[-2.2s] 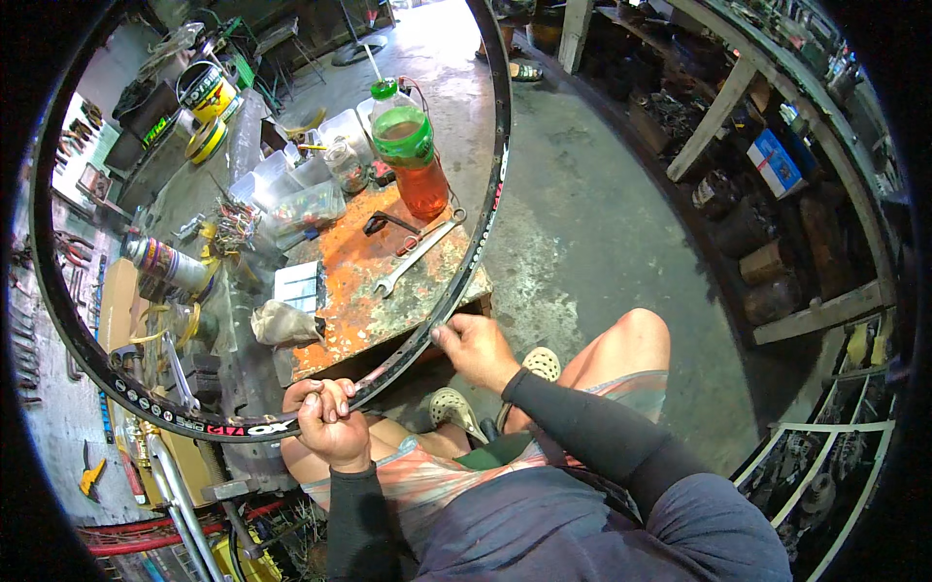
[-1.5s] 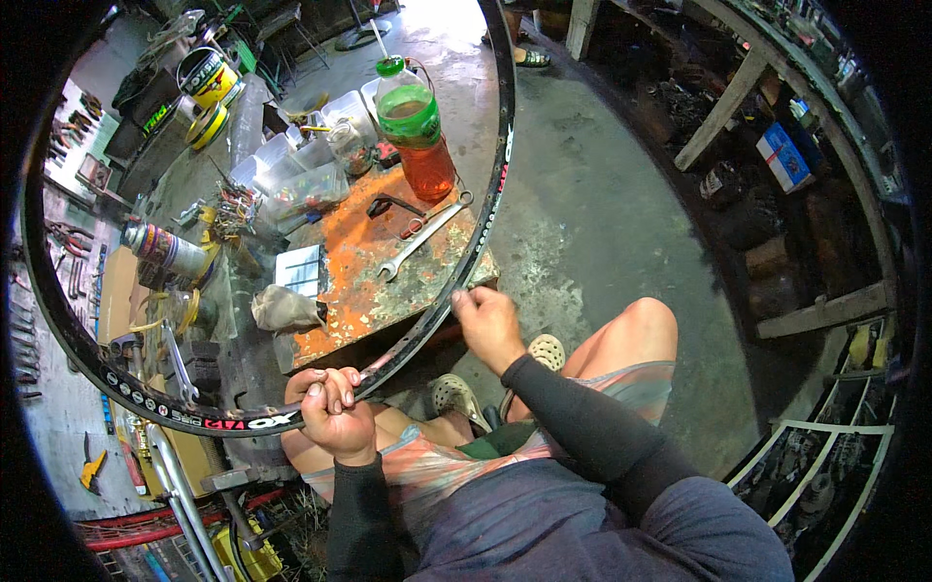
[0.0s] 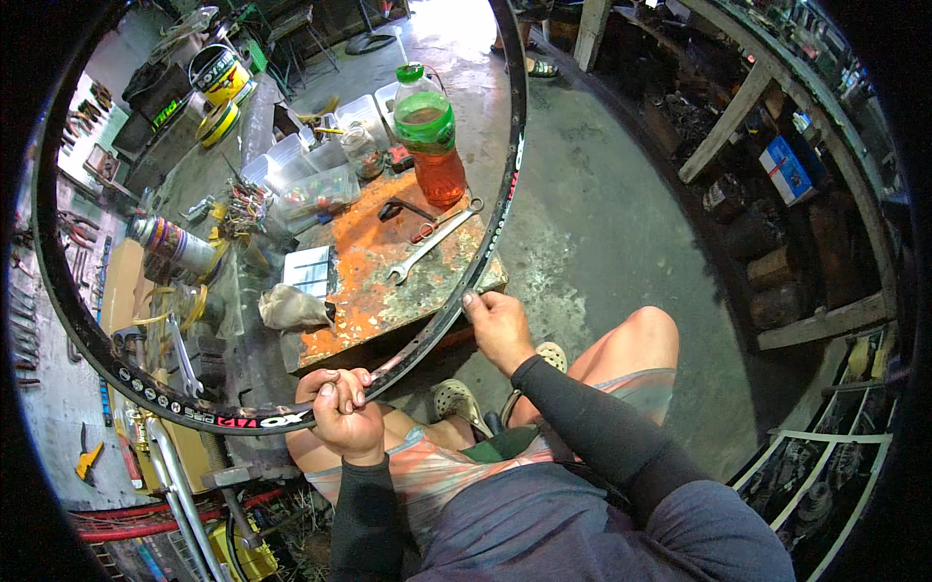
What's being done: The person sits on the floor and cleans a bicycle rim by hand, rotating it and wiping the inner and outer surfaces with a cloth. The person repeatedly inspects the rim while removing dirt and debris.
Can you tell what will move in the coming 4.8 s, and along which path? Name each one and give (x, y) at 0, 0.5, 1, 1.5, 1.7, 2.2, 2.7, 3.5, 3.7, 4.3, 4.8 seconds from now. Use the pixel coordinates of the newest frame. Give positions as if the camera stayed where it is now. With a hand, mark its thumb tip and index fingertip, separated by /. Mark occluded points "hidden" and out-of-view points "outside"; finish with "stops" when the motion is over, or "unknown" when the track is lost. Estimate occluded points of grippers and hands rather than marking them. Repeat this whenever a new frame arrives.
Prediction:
black bicycle rim: (280, 160) (283, 157) (286, 162) (283, 159) (283, 162) (275, 168) (271, 176) stops
right hand: (462, 298)/(469, 319) (480, 268)/(496, 284) (472, 278)/(484, 292) (459, 290)/(474, 305) (462, 287)/(472, 307) (423, 345)/(436, 358) (441, 325)/(449, 347) (414, 357)/(420, 372) (411, 357)/(418, 381) (413, 358)/(423, 376) (430, 339)/(439, 368)

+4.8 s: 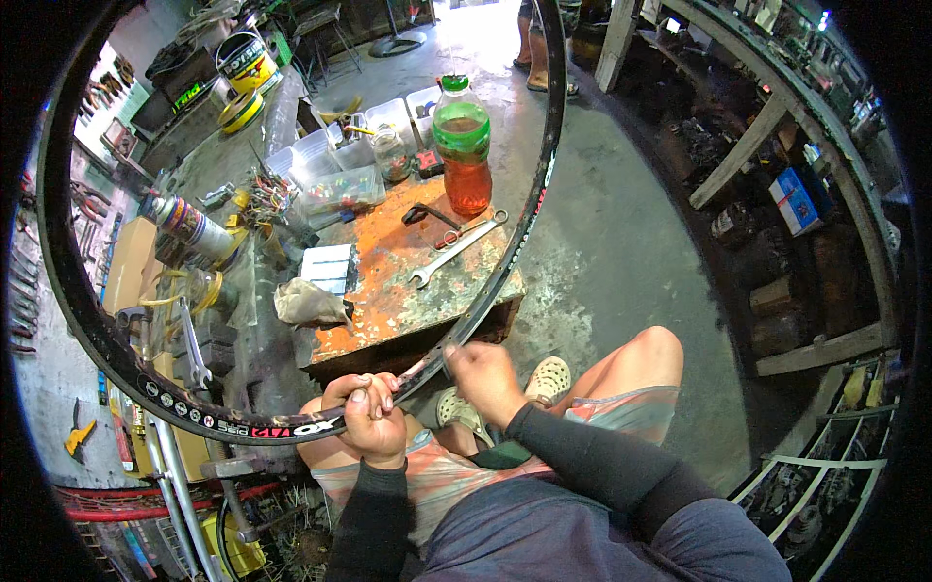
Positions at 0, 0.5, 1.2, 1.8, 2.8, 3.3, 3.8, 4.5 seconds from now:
black bicycle rim: (300, 169) (302, 173) (309, 167) (306, 164) (325, 135) (390, 91) (377, 103) (582, 298)
small dark scouring pad: hidden hidden hidden hidden hidden (579, 194) (604, 212) hidden
left hand: (355, 393)/(360, 382) (362, 394)/(366, 383) (366, 395)/(371, 383) (362, 395)/(365, 382) (362, 388)/(365, 375) (314, 331)/(286, 289) (201, 442)/(216, 383) (361, 479)/(331, 448)
right hand: (447, 345)/(453, 374) (457, 319)/(468, 348) (429, 349)/(442, 371) (437, 356)/(448, 366) (503, 293)/(497, 315) (601, 186)/(580, 176) (600, 209)/(595, 221) (484, 279)/(472, 268)

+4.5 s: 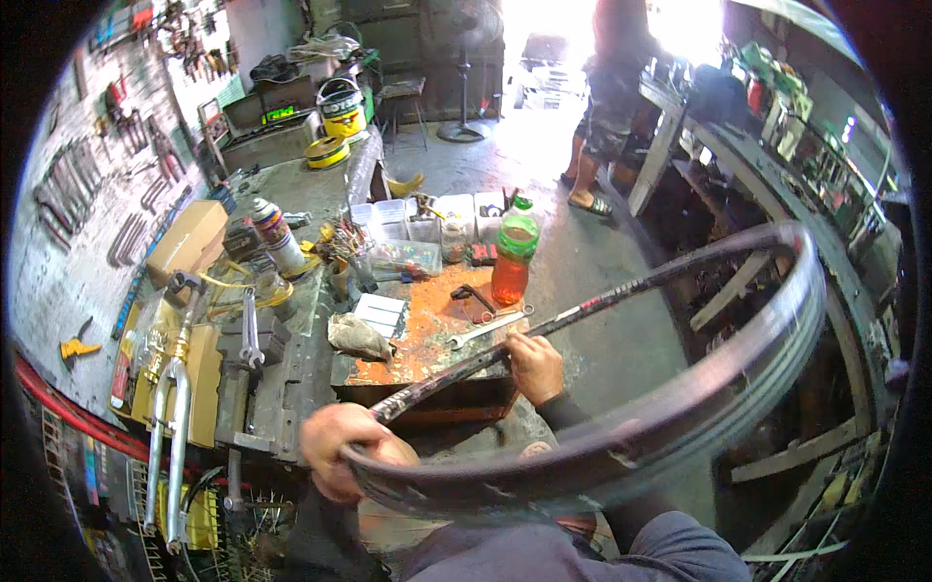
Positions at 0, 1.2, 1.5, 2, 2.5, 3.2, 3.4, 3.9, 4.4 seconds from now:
black bicycle rim: (590, 375) (611, 473) (612, 468) (612, 464) stops
left hand: (403, 459)/(384, 431) (487, 568)/(466, 547) (500, 560)/(464, 546) (502, 558)/(467, 546) (498, 563)/(470, 546) (492, 559)/(474, 542) stops
right hand: (515, 354)/(508, 343) (513, 377)/(498, 360) (531, 364)/(520, 343) (531, 365)/(519, 346) (520, 367)/(507, 350) (478, 407)/(458, 388) (483, 397)/(464, 376) (492, 391)/(475, 372) (508, 371)/(497, 352)

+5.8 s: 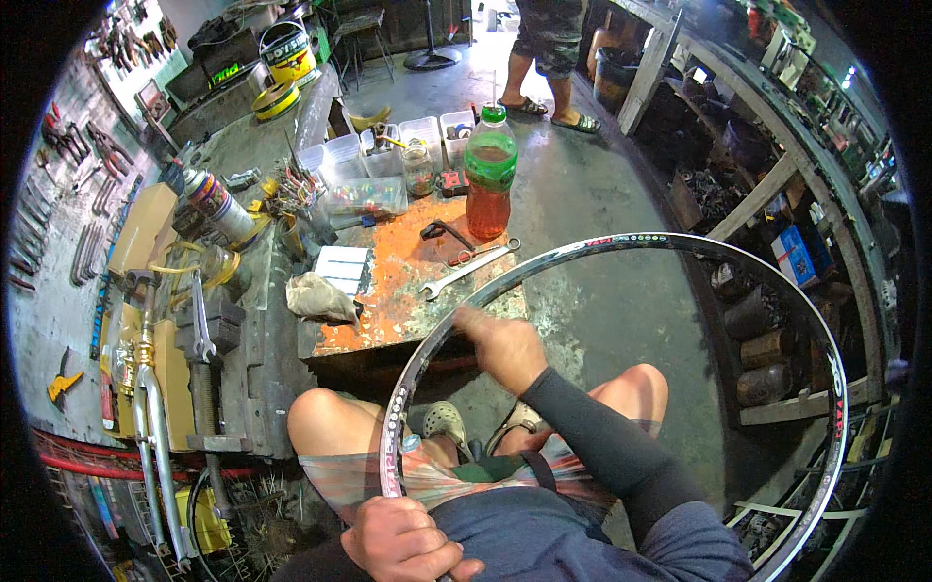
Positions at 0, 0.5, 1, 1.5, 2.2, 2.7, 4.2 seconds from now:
black bicycle rim: (613, 428) (615, 423) (615, 421) (607, 431) (594, 436) (595, 431) (613, 423)
right hand: (471, 344)/(450, 326) (449, 377)/(422, 358) (447, 383)/(423, 366) (456, 352)/(435, 334) (451, 366)/(431, 356) (451, 356)/(433, 349) (443, 356)/(427, 344)

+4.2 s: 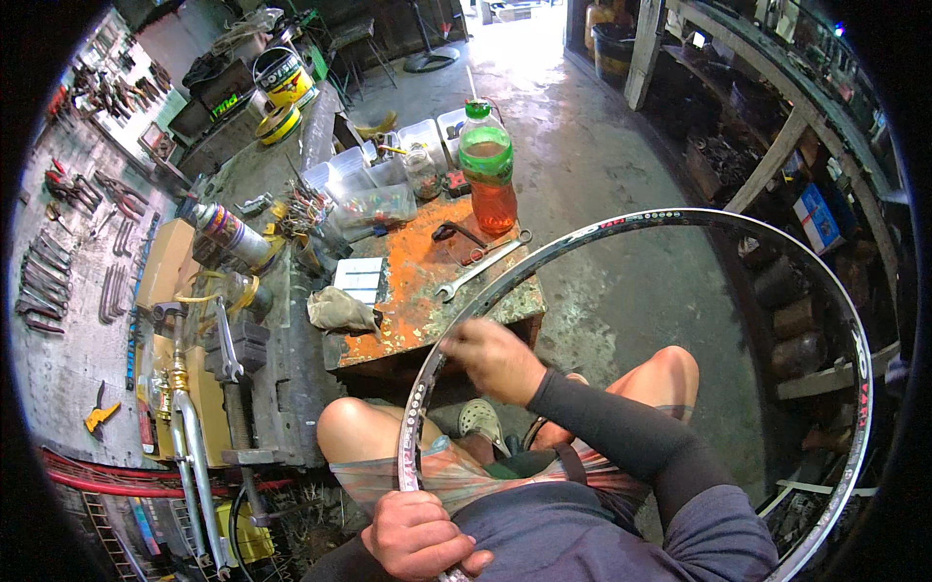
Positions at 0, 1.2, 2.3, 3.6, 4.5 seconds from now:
right hand: (462, 356)/(446, 345) (460, 366)/(442, 357) (476, 341)/(460, 331) (494, 313)/(482, 304) (464, 359)/(442, 350)

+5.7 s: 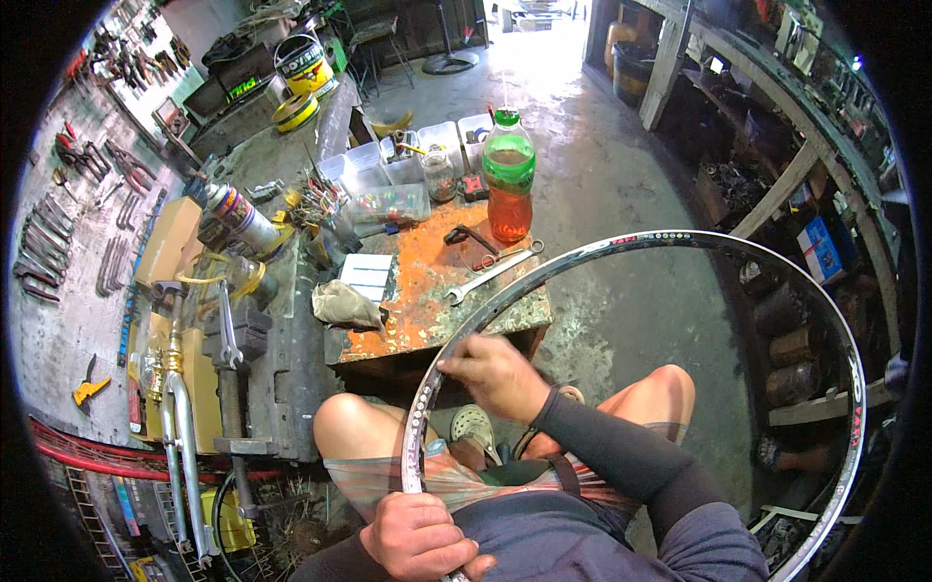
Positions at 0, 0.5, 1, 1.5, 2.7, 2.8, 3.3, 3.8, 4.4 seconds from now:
black bicycle rim: (633, 425) (631, 432) (626, 438) (650, 434) (608, 444) (607, 444) (607, 436) (595, 431) (598, 441)
dirty beige cloth: (345, 306) (345, 306) (345, 306) (352, 285) (549, 240) (543, 239) (474, 275) (402, 324) (541, 249)
left hand: (493, 556)/(469, 545) (492, 552)/(468, 540) (497, 548)/(471, 539) (490, 531)/(464, 523) (442, 534)/(423, 526) (438, 533)/(421, 525) (432, 532)/(414, 524) (415, 531)/(395, 522) (422, 528)/(404, 518)
right hand: (472, 352)/(458, 341) (515, 308)/(511, 303) (479, 373)/(468, 367) (366, 287)/(363, 279) (542, 277)/(546, 262) (533, 279)/(537, 265) (492, 316)/(477, 288) (428, 368)/(413, 337) (532, 295)/(535, 272)

